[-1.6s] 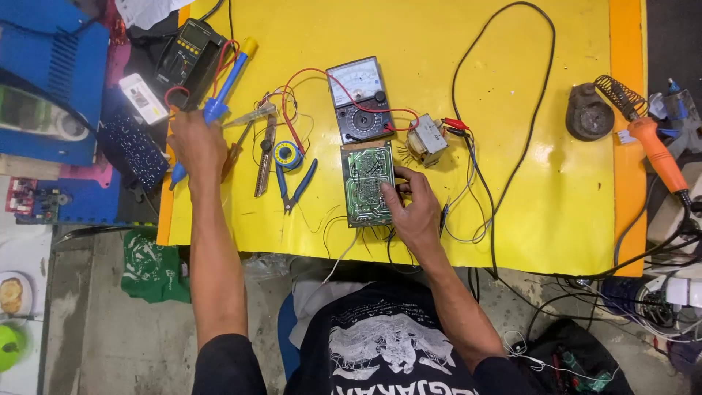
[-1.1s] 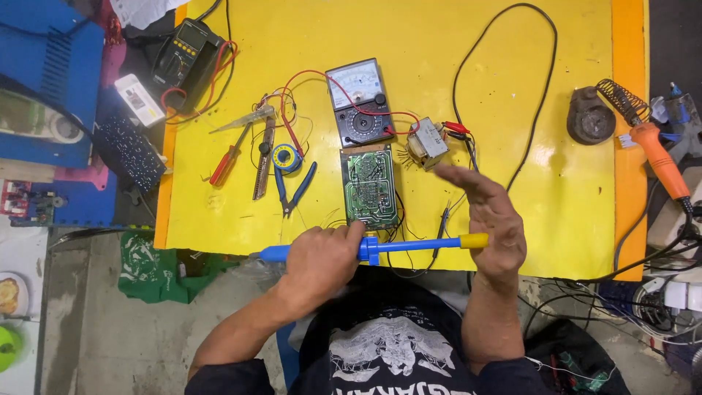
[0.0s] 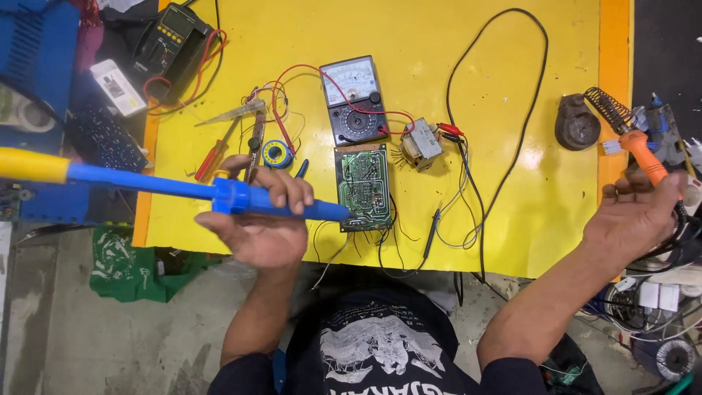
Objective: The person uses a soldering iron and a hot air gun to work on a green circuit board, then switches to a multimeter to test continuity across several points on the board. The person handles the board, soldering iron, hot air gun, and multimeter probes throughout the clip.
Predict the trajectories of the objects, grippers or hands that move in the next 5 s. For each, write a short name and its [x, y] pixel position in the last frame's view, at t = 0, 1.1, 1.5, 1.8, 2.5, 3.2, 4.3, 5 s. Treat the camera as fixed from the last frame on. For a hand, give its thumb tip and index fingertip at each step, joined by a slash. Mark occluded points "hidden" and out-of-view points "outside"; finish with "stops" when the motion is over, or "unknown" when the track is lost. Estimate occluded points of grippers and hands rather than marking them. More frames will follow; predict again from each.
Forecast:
blue and yellow desoldering pump: [228, 196] [299, 179] [296, 175] [295, 174] [291, 171] stops
orange soldering iron: [636, 144] [437, 190] [435, 187] [442, 188] [480, 184] [438, 180] stops
left hand: [200, 220]/[248, 162] [292, 202]/[306, 144] [290, 197]/[303, 143] [289, 196]/[303, 142] [286, 192]/[301, 140] [286, 192]/[300, 141] [282, 188]/[300, 137] [281, 188]/[300, 136]
right hand: [669, 180]/[643, 173] [450, 193]/[458, 187] [439, 200]/[450, 187] [453, 198]/[460, 183] [504, 196]/[502, 185] [455, 178]/[453, 174] [451, 174]/[450, 170] [446, 179]/[450, 174]

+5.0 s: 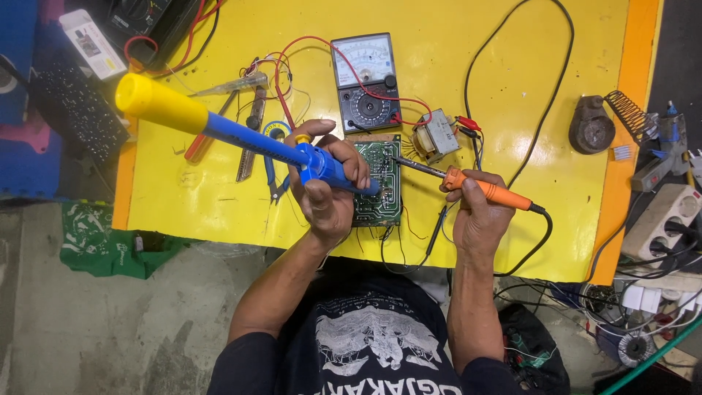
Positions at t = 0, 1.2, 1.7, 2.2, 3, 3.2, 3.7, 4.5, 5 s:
blue and yellow desoldering pump: [311, 162] [346, 83] [334, 95] [381, 247] [307, 151] [285, 114] [301, 131] [311, 130] [310, 129]
orange soldering iron: [455, 181] [454, 178] [460, 181] [534, 216] [471, 192] [456, 188] [453, 185] [453, 180] [452, 179]
left hand: [304, 189]/[323, 126] [343, 87]/[357, 56] [332, 111]/[347, 74] [361, 241]/[368, 233] [362, 196]/[342, 111] [263, 136]/[304, 77] [292, 149]/[314, 95] [299, 150]/[321, 95] [302, 149]/[322, 94]
right hand: [465, 179]/[469, 173] [464, 179]/[467, 173] [471, 182]/[472, 175] [556, 260]/[553, 222] [486, 196]/[485, 187] [468, 189]/[469, 183] [466, 187]/[465, 180] [463, 182]/[464, 174] [462, 181]/[464, 171]

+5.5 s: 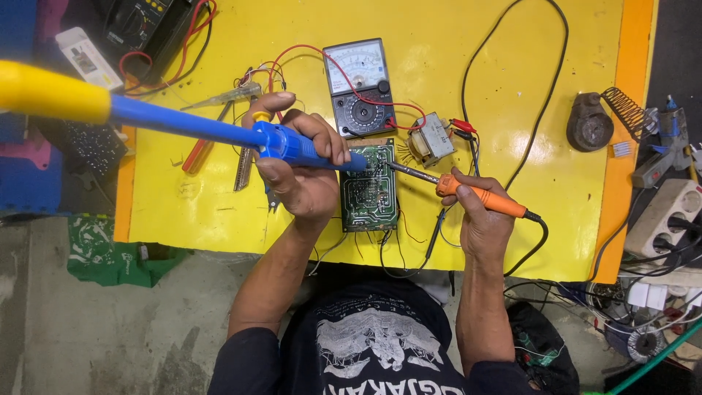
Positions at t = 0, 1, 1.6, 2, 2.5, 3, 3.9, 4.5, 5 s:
blue and yellow desoldering pump: [272, 140] [329, 113] [204, 107] [313, 105] [318, 109] stops
orange soldering iron: [449, 187] [448, 185] [486, 194] [460, 191] [453, 196] [463, 190] [459, 185] [464, 184] [465, 186]
green circuit board: [370, 187] [370, 187] [370, 187] [370, 187] [372, 188] [375, 195] [376, 195] stops
left hand: [254, 167]/[282, 101] [330, 123]/[342, 84] [239, 95]/[186, 64] [316, 128]/[307, 98] [382, 178]/[372, 177] [388, 190]/[382, 195] [387, 190]/[382, 195] [389, 195]/[386, 198] [389, 198]/[386, 199]
right hand: [456, 188]/[459, 179] [459, 187]/[460, 178] [493, 206]/[501, 189] [462, 203]/[475, 188] [463, 200]/[469, 194] [478, 183]/[478, 184] [471, 173]/[471, 176] [475, 169]/[476, 172] [477, 174]/[479, 176]

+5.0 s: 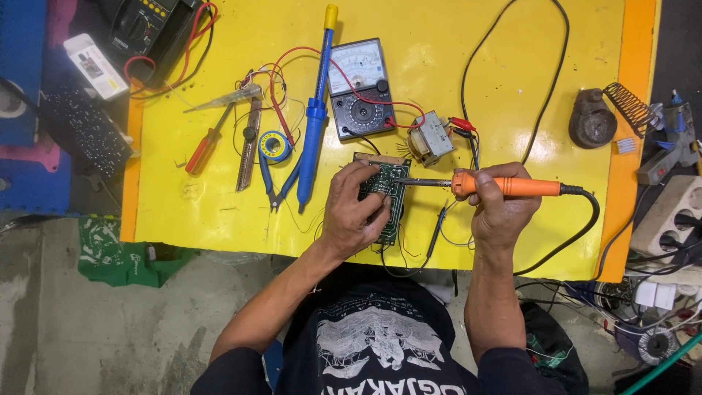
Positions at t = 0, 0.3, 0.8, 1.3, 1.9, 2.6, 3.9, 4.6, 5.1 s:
orange soldering iron: [464, 184] [466, 184] [461, 191] [460, 198] [458, 195] [458, 194] [462, 210] [446, 202] [459, 202]
left hand: [388, 197]/[384, 198] [387, 196]/[385, 198] [388, 195]/[384, 196] [388, 191]/[383, 195] [388, 190]/[382, 195] [386, 189]/[381, 194] [396, 206]/[392, 214] [395, 189]/[392, 197] [395, 187]/[393, 194]
right hand: [476, 172]/[477, 174] [475, 169]/[477, 172] [476, 186]/[478, 186] [471, 201]/[476, 198] [471, 198]/[476, 195] [472, 197]/[474, 193] [476, 217]/[477, 212] [446, 208]/[455, 206] [462, 207]/[468, 205]

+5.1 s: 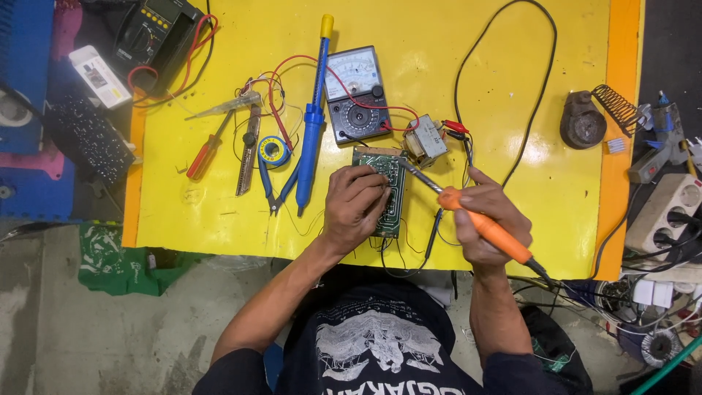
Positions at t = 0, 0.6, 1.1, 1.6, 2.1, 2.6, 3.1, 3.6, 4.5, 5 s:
orange soldering iron: [451, 200] [466, 203] [432, 199] [430, 208] [428, 209] [425, 208] [413, 217] [442, 220] [421, 210] [418, 208]
left hand: [390, 188]/[388, 195] [218, 144]/[218, 135] [374, 182]/[352, 168] [372, 193]/[365, 194] [368, 191]/[363, 193] [368, 191]/[364, 195] [368, 191]/[365, 195] [219, 148]/[218, 145] [371, 190]/[367, 191] [369, 192]/[365, 194]
right hand: [454, 205]/[460, 202] [474, 214]/[481, 209] [443, 209]/[451, 202] [442, 216]/[447, 211] [441, 217]/[445, 212] [438, 215]/[442, 209] [420, 229]/[425, 223] [456, 229]/[459, 225] [435, 219]/[439, 213] [434, 215]/[437, 209]

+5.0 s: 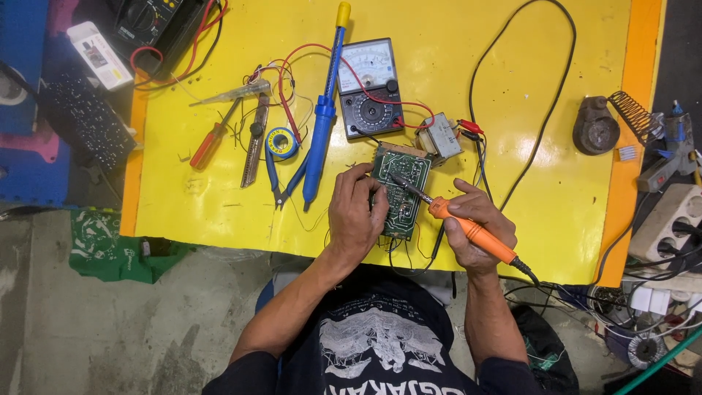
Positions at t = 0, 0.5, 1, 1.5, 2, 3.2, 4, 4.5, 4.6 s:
blue and yellow desoldering pump: [326, 108] [326, 108] [326, 108] [326, 108] [326, 108] [325, 107] [292, 86] [248, 84] [247, 81]
orange soldering iron: [440, 208] [446, 208] [624, 227] [678, 191] [658, 151] stops
left hand: [381, 188]/[377, 190] [381, 188]/[378, 189] [231, 130]/[235, 136] [254, 169]/[254, 159] [338, 213]/[335, 192] [311, 118]/[314, 107] [300, 54]/[306, 69] [300, 65]/[288, 50] [313, 77]/[296, 67]
right hand: [448, 215]/[452, 210] [451, 215]/[455, 210] [634, 242]/[636, 236] [690, 203]/[687, 203] [664, 163]/[649, 156] [403, 220]/[422, 189] [407, 218]/[422, 189] [488, 226]/[490, 213] [489, 235]/[486, 228]

